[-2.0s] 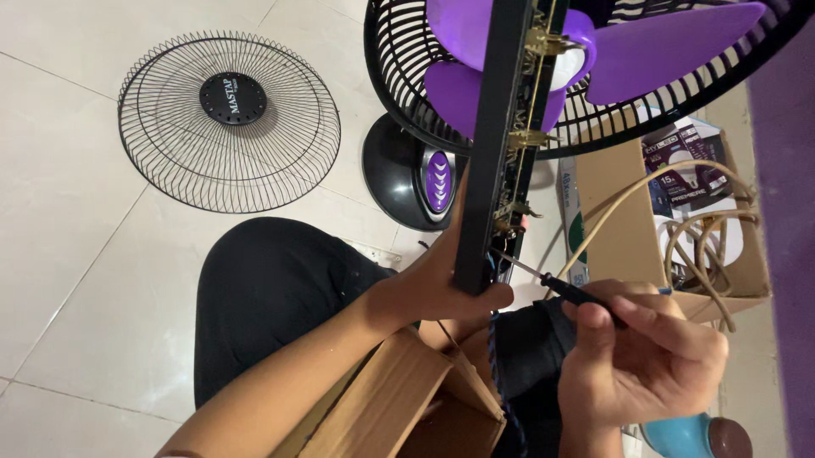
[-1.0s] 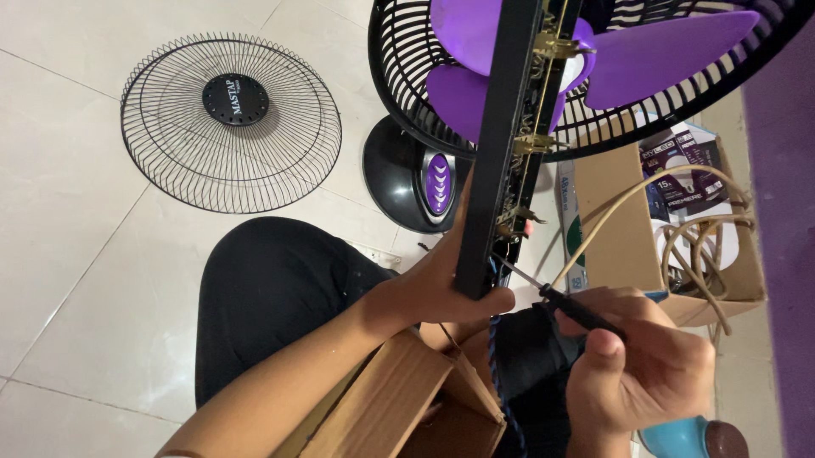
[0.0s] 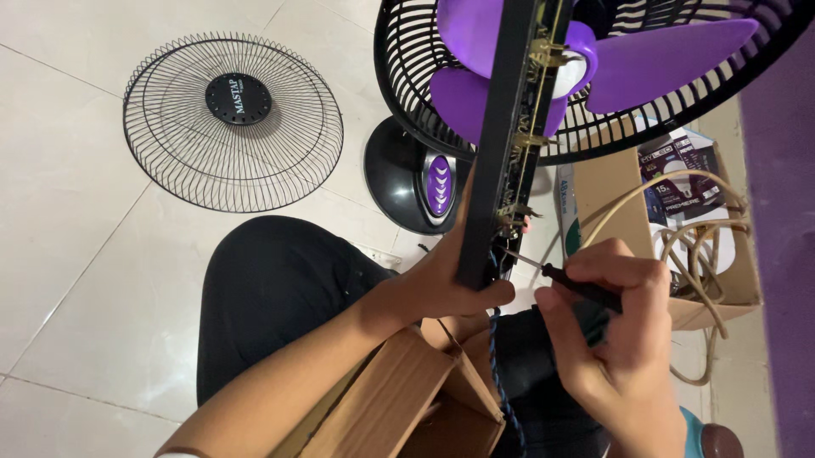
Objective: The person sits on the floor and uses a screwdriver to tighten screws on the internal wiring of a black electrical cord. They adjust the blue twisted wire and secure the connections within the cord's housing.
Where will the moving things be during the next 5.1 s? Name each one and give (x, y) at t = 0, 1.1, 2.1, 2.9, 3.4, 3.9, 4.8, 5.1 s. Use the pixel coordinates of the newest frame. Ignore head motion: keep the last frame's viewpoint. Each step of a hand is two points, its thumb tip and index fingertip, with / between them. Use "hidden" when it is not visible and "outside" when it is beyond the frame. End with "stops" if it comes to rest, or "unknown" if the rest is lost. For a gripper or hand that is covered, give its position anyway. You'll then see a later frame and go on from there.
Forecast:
black power strip housing with brass contacts: (516, 117) (522, 128) (530, 132) (516, 125) (528, 136) (512, 127) (526, 122) (526, 124)
black-handled screwdriver: (564, 279) (558, 286) (556, 298) (556, 285) (556, 295) (554, 291) (558, 274) (552, 282)
left hand: (507, 295)/(517, 215) (504, 299)/(518, 235) (504, 304)/(520, 235) (506, 300)/(517, 233) (504, 307)/(521, 241) (496, 296)/(477, 175) (501, 286)/(491, 145) (508, 293)/(475, 152)
right hand: (550, 293)/(591, 272) (567, 281)/(582, 298) (564, 288)/(572, 315) (563, 298)/(587, 287) (559, 291)/(582, 299) (547, 300)/(577, 291) (560, 293)/(581, 279) (564, 307)/(588, 292)

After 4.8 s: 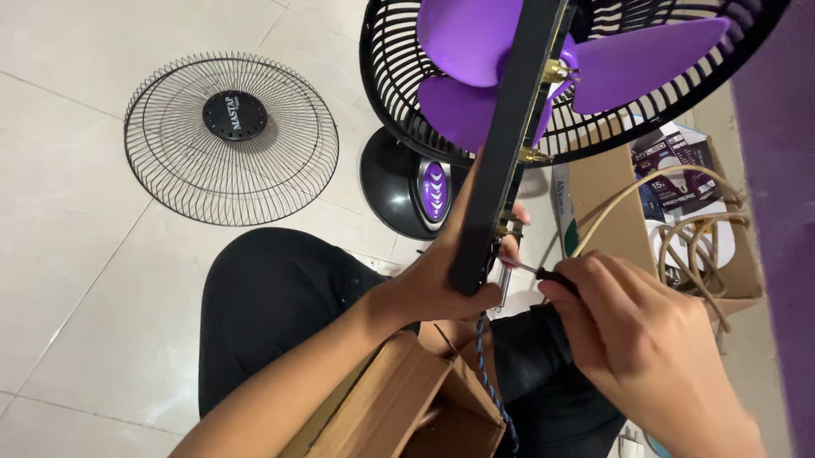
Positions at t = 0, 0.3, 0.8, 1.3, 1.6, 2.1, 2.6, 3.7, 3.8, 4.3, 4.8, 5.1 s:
black power strip housing with brass contacts: (513, 130) (513, 132) (505, 127) (481, 134) (480, 137) (505, 150) (550, 189) (530, 174) (535, 175) (513, 162) (534, 171) (569, 188)
black-handled screwdriver: (550, 276) (545, 285) (525, 295) (550, 299) (547, 301) (528, 308) (572, 319) (529, 304) (543, 302) (541, 305) stops
blue and black twisted wire: (485, 379) (495, 380) (509, 380) (522, 378) (530, 385) (534, 396) (536, 413) (554, 404) (554, 405) (567, 402) (577, 407) (575, 424)
left hand: (496, 290)/(480, 153) (504, 297)/(465, 160) (502, 293)/(485, 190) (501, 291)/(453, 195) (505, 294)/(456, 197) (512, 306)/(470, 211) (515, 347)/(503, 221) (507, 278)/(504, 212) (509, 283)/(506, 216) (502, 267)/(476, 194) (517, 292)/(501, 220) (525, 306)/(521, 236)
right hand: (553, 295)/(573, 281) (558, 309)/(580, 293) (564, 338)/(573, 318) (569, 311)/(558, 327) (558, 313)/(553, 331) (547, 335)/(556, 326) (584, 305)/(606, 344) (545, 332)/(541, 324) (548, 315)/(539, 325) (550, 305)/(550, 288) (541, 312)/(544, 319) (536, 312)/(527, 337)

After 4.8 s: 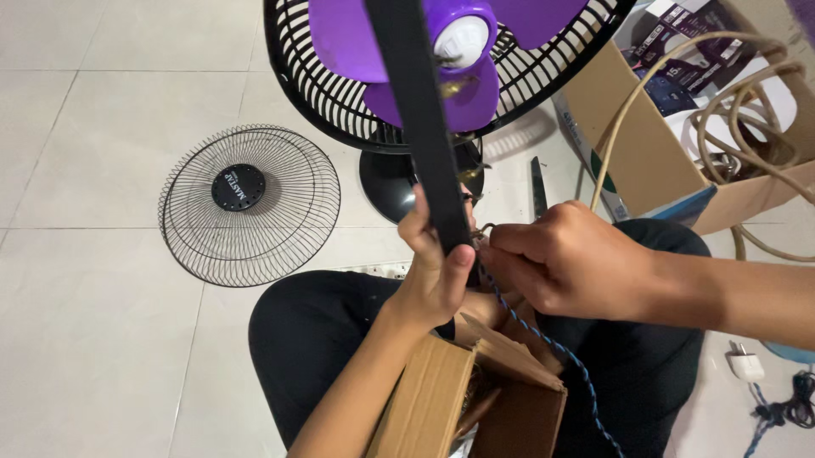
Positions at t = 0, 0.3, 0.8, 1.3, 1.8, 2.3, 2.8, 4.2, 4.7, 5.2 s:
black power strip housing with brass contacts: (430, 134) (477, 132) (378, 129) (363, 184) (349, 223) (341, 235) (342, 234) (361, 225) (383, 219) (389, 228)
black-handled screwdriver: (507, 258) (511, 258) (571, 262) (478, 294) (486, 197) (438, 194) (430, 206) (440, 209) (503, 257) (504, 281)
blue and black twisted wire: (558, 346) (569, 362) (600, 363) (549, 373) (512, 372) (476, 366) (478, 372) (478, 381) (476, 381) (486, 385)
small black cable clamp: hidden hidden hidden (436, 222) (436, 222) (436, 222) hidden (414, 215) (463, 268) (475, 299)
left hand: (468, 253)/(421, 193) (489, 262)/(450, 199) (477, 258)/(435, 181) (426, 274)/(411, 211) (354, 256)/(390, 222) (324, 272)/(376, 234) (324, 271)/(378, 238) (342, 256)/(396, 232) (362, 252)/(410, 229) (363, 254)/(410, 229)
right hand: (501, 263)/(511, 268) (508, 263)/(510, 290) (549, 296)/(542, 284) (483, 330)/(487, 315) (466, 201)/(497, 219) (444, 209)/(439, 211) (434, 224)/(436, 217) (417, 225)/(419, 214) (465, 281)/(465, 254) (479, 304)/(487, 286)

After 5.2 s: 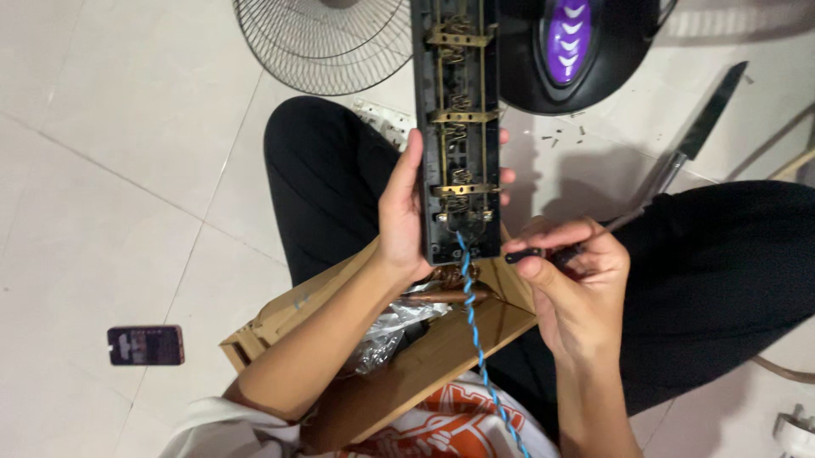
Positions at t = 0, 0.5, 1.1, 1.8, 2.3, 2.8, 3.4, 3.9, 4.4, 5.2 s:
black power strip housing with brass contacts: (458, 108) (466, 106) (462, 108) (459, 110) (459, 110) (454, 108) (460, 110) (457, 110) (466, 115) (483, 89)
black-handled screwdriver: (576, 249) (539, 255) (529, 251) (528, 243) (528, 242) (524, 241) (520, 244) (511, 241) (507, 244) (526, 240)
blue and black twisted wire: (479, 350) (480, 346) (477, 343) (486, 341) (488, 340) (485, 340) (487, 340) (486, 339) (483, 339) (464, 334)
small black cable clamp: (520, 256) (474, 251) (478, 243) (473, 236) (475, 233) (471, 236) (473, 233) (472, 237) (471, 237) hidden
left hand: (408, 131)/(487, 122) (415, 126)/(497, 120) (413, 127)/(496, 119) (414, 123)/(491, 121) (416, 118)/(489, 121) (410, 118)/(484, 119) (417, 120)/(488, 121) (415, 119)/(489, 120) (427, 122)/(489, 120) (464, 215)/(395, 89)
right hand: (524, 260)/(548, 244) (477, 262)/(496, 238) (480, 255)/(494, 235) (479, 246)/(492, 233) (481, 239)/(491, 225) (484, 229)/(491, 223) (476, 233)/(491, 223) (479, 238)/(495, 228) (485, 238)/(488, 231) (495, 247)/(498, 236)

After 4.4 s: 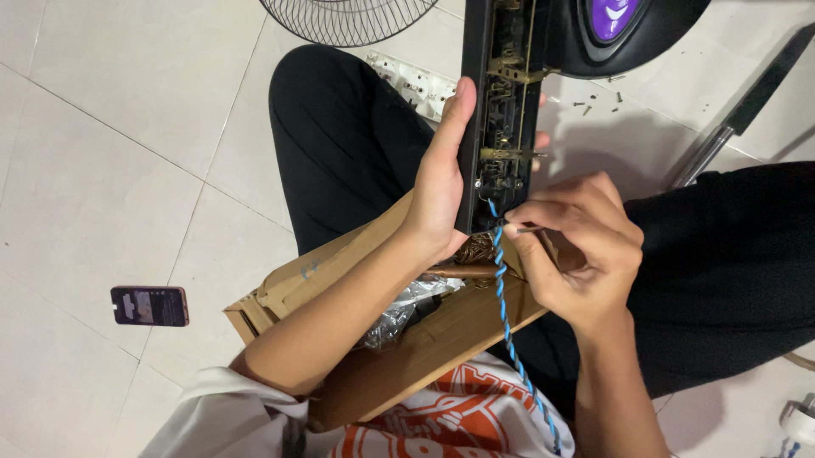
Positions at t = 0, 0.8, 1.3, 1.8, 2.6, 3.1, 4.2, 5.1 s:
black power strip housing with brass contacts: (504, 79) (539, 43) (457, 13) (457, 25) (470, 51) (481, 66) (507, 55) (491, 53)
black-handled screwdriver: (540, 229) (561, 225) (573, 370) (582, 333) (610, 270) (585, 250) (595, 227) outside
blue and black twisted wire: (507, 331) (494, 329) (505, 261) (518, 261) (536, 318) (520, 330) (518, 326) (524, 316)
small black cable clamp: (503, 220) hidden hidden (525, 323) (550, 253) (517, 237) (533, 227) (519, 233)
left hand: (459, 85)/(529, 86) (501, 195)/(428, 40) (492, 180)/(442, 42) (497, 186)/(481, 50) (515, 212)/(505, 80) (519, 203)/(532, 104) (518, 227)/(468, 48) (498, 238)/(454, 55)
right hand: (514, 221)/(520, 213) (526, 231)/(530, 220) (530, 364)/(537, 354) (536, 320)/(540, 311) (561, 262)/(576, 249) (532, 241)/(541, 225) (535, 242)/(545, 215) (753, 112)/(756, 112)

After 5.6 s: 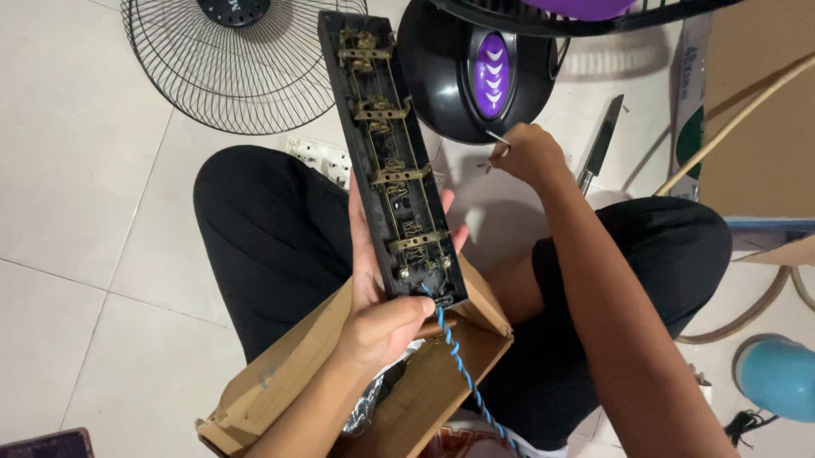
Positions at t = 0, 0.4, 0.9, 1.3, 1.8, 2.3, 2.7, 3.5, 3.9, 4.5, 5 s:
black power strip housing with brass contacts: (392, 159) (392, 155) (395, 155) (380, 160) (353, 166) (358, 162) (365, 163) (366, 165) (361, 165) (364, 167) (353, 165)
black-handled screwdriver: (504, 141) (493, 154) (487, 163) (484, 161) (489, 173) (551, 270) (504, 302) (491, 307) (481, 314) (471, 317) (462, 324)
blue and black twisted wire: (463, 369) (461, 370) (466, 375) (459, 380) (445, 382) (443, 378) (449, 382) (444, 383) (443, 382) (444, 380) (432, 384)
small black cable clamp: (443, 300) (441, 299) (447, 302) (440, 305) (428, 308) (428, 299) (436, 302) (429, 303) (418, 298) (416, 299) hidden
small metal screw: hidden hidden hidden hidden hidden (493, 274) (447, 301) (442, 297) (426, 298) hidden hidden
left hand: (422, 312)/(362, 169) (419, 310)/(362, 163) (426, 309)/(361, 162) (425, 311)/(349, 164) (415, 309)/(326, 175) (420, 298)/(329, 171) (419, 302)/(337, 170) (414, 299)/(337, 164) (400, 304)/(337, 166) (395, 305)/(345, 164) (363, 272)/(337, 160)
right hand: (496, 160)/(493, 156) (497, 177)/(493, 170) (492, 170)/(494, 166) (490, 164)/(492, 162) (464, 181)/(459, 172) (502, 274)/(522, 265) (461, 305)/(484, 292) (453, 297)/(469, 291) (444, 294)/(432, 290) (441, 301)/(419, 295) (441, 306)/(416, 299)

